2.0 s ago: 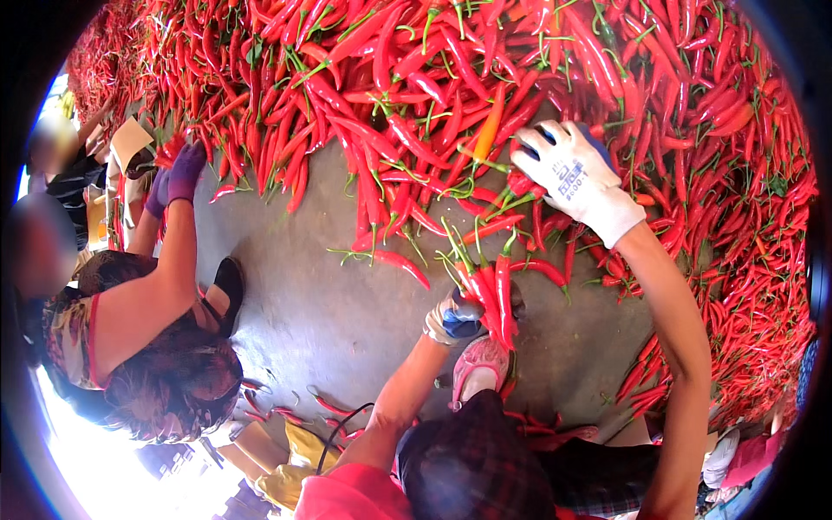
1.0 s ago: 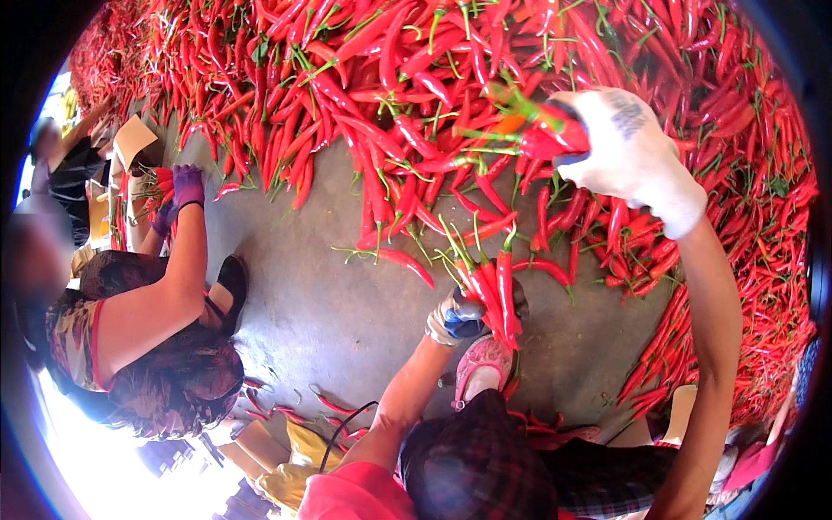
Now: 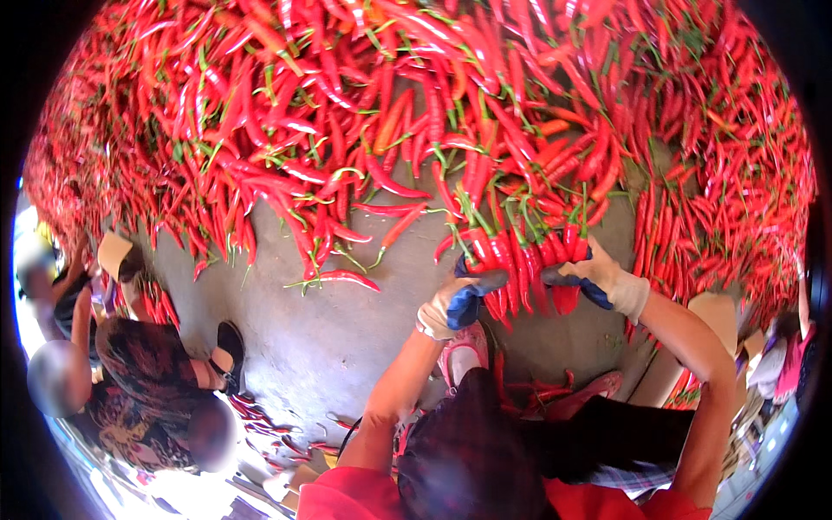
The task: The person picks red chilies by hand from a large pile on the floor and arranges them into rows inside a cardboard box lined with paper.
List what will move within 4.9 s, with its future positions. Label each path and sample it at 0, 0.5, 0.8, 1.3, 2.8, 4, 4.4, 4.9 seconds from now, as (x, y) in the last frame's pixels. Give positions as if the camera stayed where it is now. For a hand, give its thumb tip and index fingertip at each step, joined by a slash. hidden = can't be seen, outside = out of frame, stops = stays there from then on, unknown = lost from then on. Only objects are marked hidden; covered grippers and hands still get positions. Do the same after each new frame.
bunch of red chilies: (498, 264) (563, 293) (570, 296) (538, 275) (675, 384) (680, 379) (680, 377) (687, 373)
bunch of red chilies: (559, 257) (605, 303) (608, 307) (566, 284) hidden hidden hidden hidden
left hand: (487, 278)/(488, 243) (564, 313)/(574, 282) (579, 307)/(598, 283) (513, 292)/(521, 263) (704, 381)/(710, 376) (670, 393)/(684, 394) (672, 389)/(683, 388) (676, 393)/(693, 386)
right hand: (561, 262)/(555, 233) (586, 321)/(595, 283) (582, 315)/(598, 285) (573, 299)/(593, 274) (670, 399)/(667, 382) (666, 415)/(674, 412) (668, 414)/(674, 412) (689, 392)/(701, 391)

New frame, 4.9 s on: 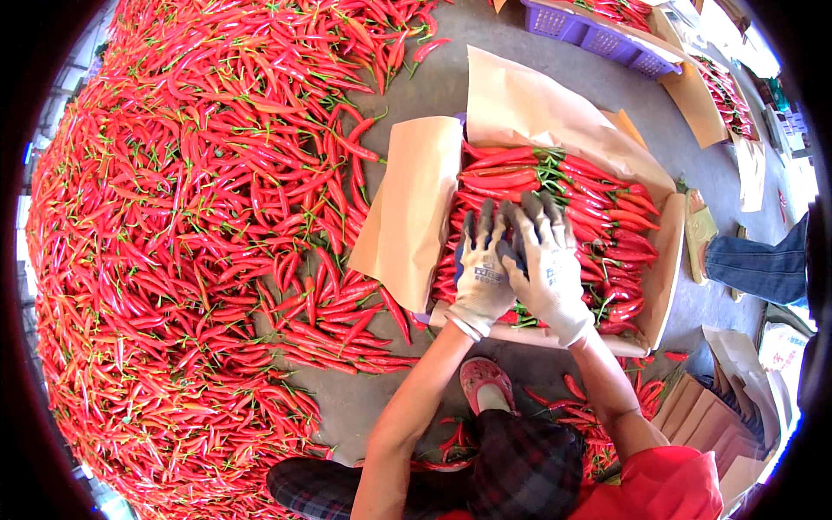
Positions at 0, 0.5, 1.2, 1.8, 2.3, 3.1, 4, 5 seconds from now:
bunch of red chilies: hidden hidden hidden hidden hidden (304, 346) (301, 368) (326, 391)
bunch of red chilies: hidden hidden hidden hidden hidden (301, 309) (296, 322) (348, 340)
left hand: (522, 259)/(520, 214) (533, 269)/(527, 224) (502, 298)/(495, 257) outside outside (338, 330)/(306, 325) (309, 364)/(296, 369) (328, 386)/(330, 380)
right hand: (508, 253)/(520, 206) (510, 261)/(519, 215) (538, 303)/(535, 271) (402, 377)/(388, 363) (391, 384)/(385, 366) (326, 310)/(309, 292) (304, 326)/(293, 308) (329, 343)/(334, 343)

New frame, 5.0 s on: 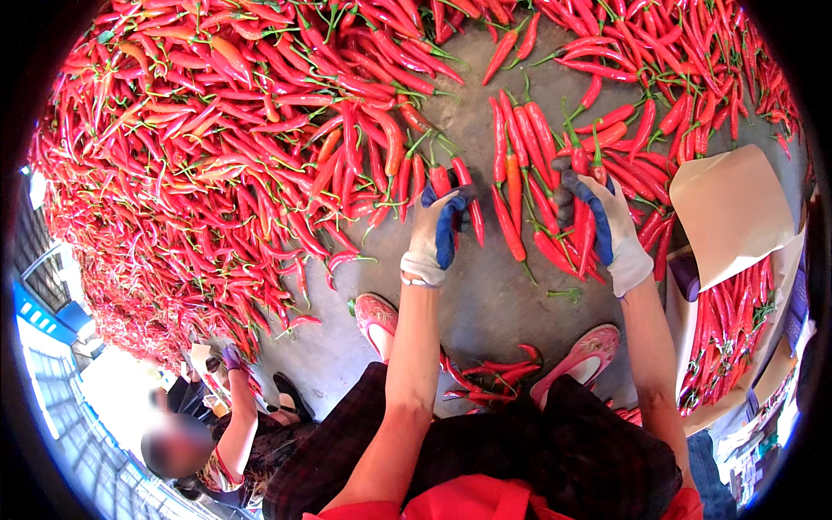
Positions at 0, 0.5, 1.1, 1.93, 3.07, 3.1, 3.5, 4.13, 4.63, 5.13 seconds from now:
bunch of red chilies: (449, 192) (445, 248) (490, 250) (414, 256) (422, 246) (421, 244) (522, 255) (450, 236) (485, 239) (498, 252)
bunch of red chilies: (585, 195) (510, 187) (553, 182) (481, 147) (503, 148) (506, 149) (606, 162) (560, 270) (545, 277) (587, 227)
left hand: (459, 190)/(464, 184) (438, 234)/(446, 222) (480, 261)/(495, 231) (412, 253)/(415, 229) (428, 243)/(420, 237) (427, 245)/(419, 240) (536, 267)/(510, 252) (475, 243)/(456, 237) (494, 256)/(476, 221) (509, 271)/(479, 239)
right hand: (571, 173)/(558, 172) (503, 198)/(526, 179) (549, 187)/(552, 172) (497, 158)/(480, 125) (531, 142)/(495, 127) (532, 141)/(496, 126) (604, 178)/(590, 156) (559, 275)/(561, 257) (538, 281)/(548, 254) (590, 235)/(571, 202)

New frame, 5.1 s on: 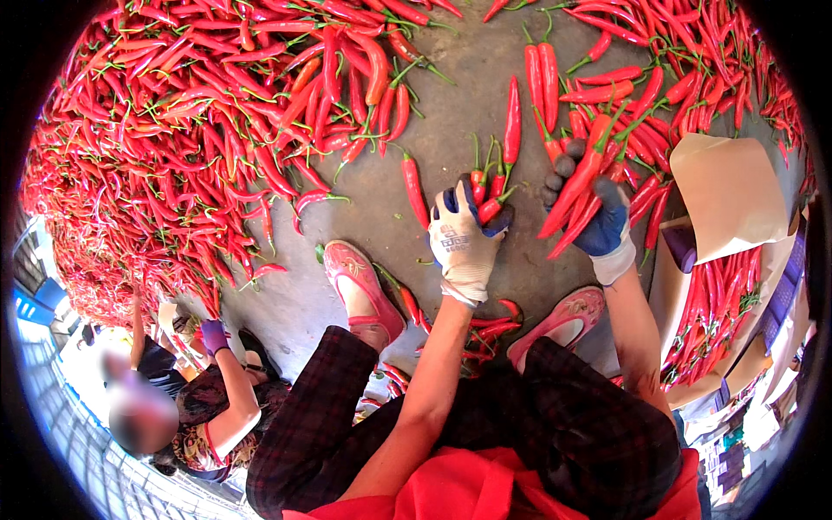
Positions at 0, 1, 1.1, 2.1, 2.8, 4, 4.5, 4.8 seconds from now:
bunch of red chilies: (484, 198) (455, 198) (461, 181) (416, 152) (748, 305) (763, 289) (750, 281) (749, 278)
bunch of red chilies: (585, 179) (462, 120) (455, 119) (486, 138) (711, 317) (694, 395) (695, 414) (712, 358)
left hand: (494, 220)/(464, 183) (464, 186)/(446, 177) (464, 171)/(449, 163) (445, 172)/(422, 141) (730, 310)/(753, 290) (769, 264)/(780, 269) (731, 288)/(739, 294) (736, 284)/(746, 291)
right hand: (590, 186)/(569, 151) (481, 131)/(478, 103) (472, 135)/(471, 103) (475, 167)/(480, 111) (707, 303)/(715, 281) (695, 400)/(700, 385) (692, 402)/(696, 409) (701, 366)/(725, 361)

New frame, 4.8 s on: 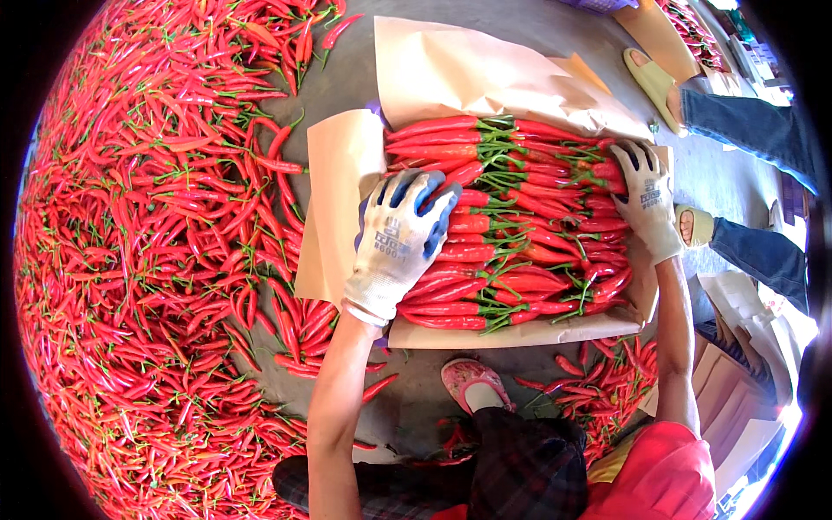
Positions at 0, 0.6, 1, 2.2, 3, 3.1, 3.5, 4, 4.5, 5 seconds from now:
bunch of red chilies: hidden hidden hidden (377, 329) (348, 339) (319, 375) (307, 352) (297, 386) (374, 330) (343, 359)
bunch of red chilies: hidden hidden hidden hidden (315, 412) (315, 412) (309, 410) (313, 412) (364, 410) (350, 402)
left hand: (441, 217)/(456, 187) (321, 298)/(312, 282) (359, 313)/(355, 297) (332, 385)/(314, 370) (299, 422)/(290, 418) (308, 413)/(295, 411) (326, 399)/(303, 400) (333, 406)/(314, 405) (378, 394)/(361, 397) (373, 386)/(341, 400)
right hand: (621, 190)/(619, 143) (639, 199)/(646, 168) (591, 196)/(591, 163) (387, 340)/(378, 306) (355, 360)/(342, 329) (326, 381)/(302, 363) (316, 359)/(292, 342) (304, 399)/(296, 372) (373, 344)/(365, 322) (353, 373)/(330, 349)

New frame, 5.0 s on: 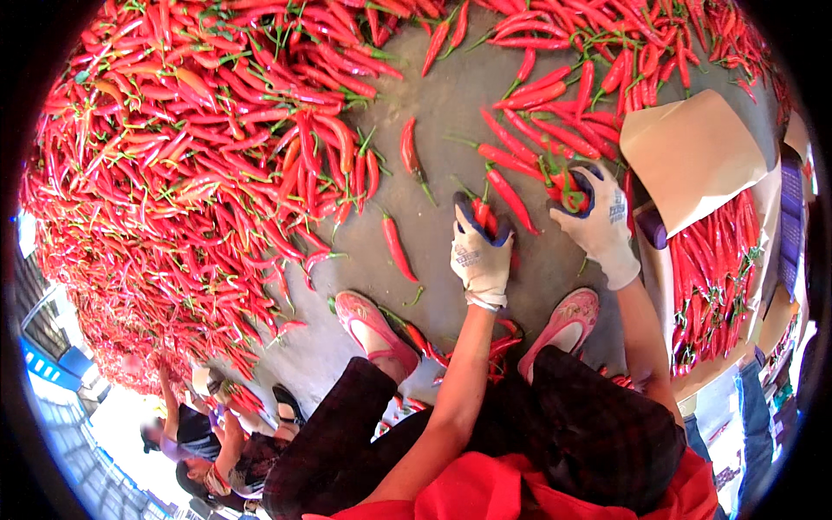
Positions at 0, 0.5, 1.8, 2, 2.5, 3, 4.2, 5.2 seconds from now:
bunch of red chilies: (567, 190) (516, 220) (528, 234) (531, 221) (549, 223) (556, 226) (629, 279) (722, 350)
bunch of red chilies: (486, 218) (474, 228) (522, 199) (531, 181) (554, 191) (515, 207) (584, 254) (693, 358)
left hand: (508, 231)/(457, 201) (484, 232)/(486, 219) (520, 213)/(525, 176) (525, 199)/(531, 170) (531, 200)/(553, 170) (522, 217)/(519, 184) (565, 292)/(576, 267) (686, 387)/(682, 391)
right hand: (552, 208)/(569, 168) (510, 242)/(520, 203) (532, 216)/(523, 209) (538, 202)/(531, 194) (555, 213)/(549, 198) (541, 217)/(541, 213) (610, 301)/(644, 263) (737, 361)/(750, 350)

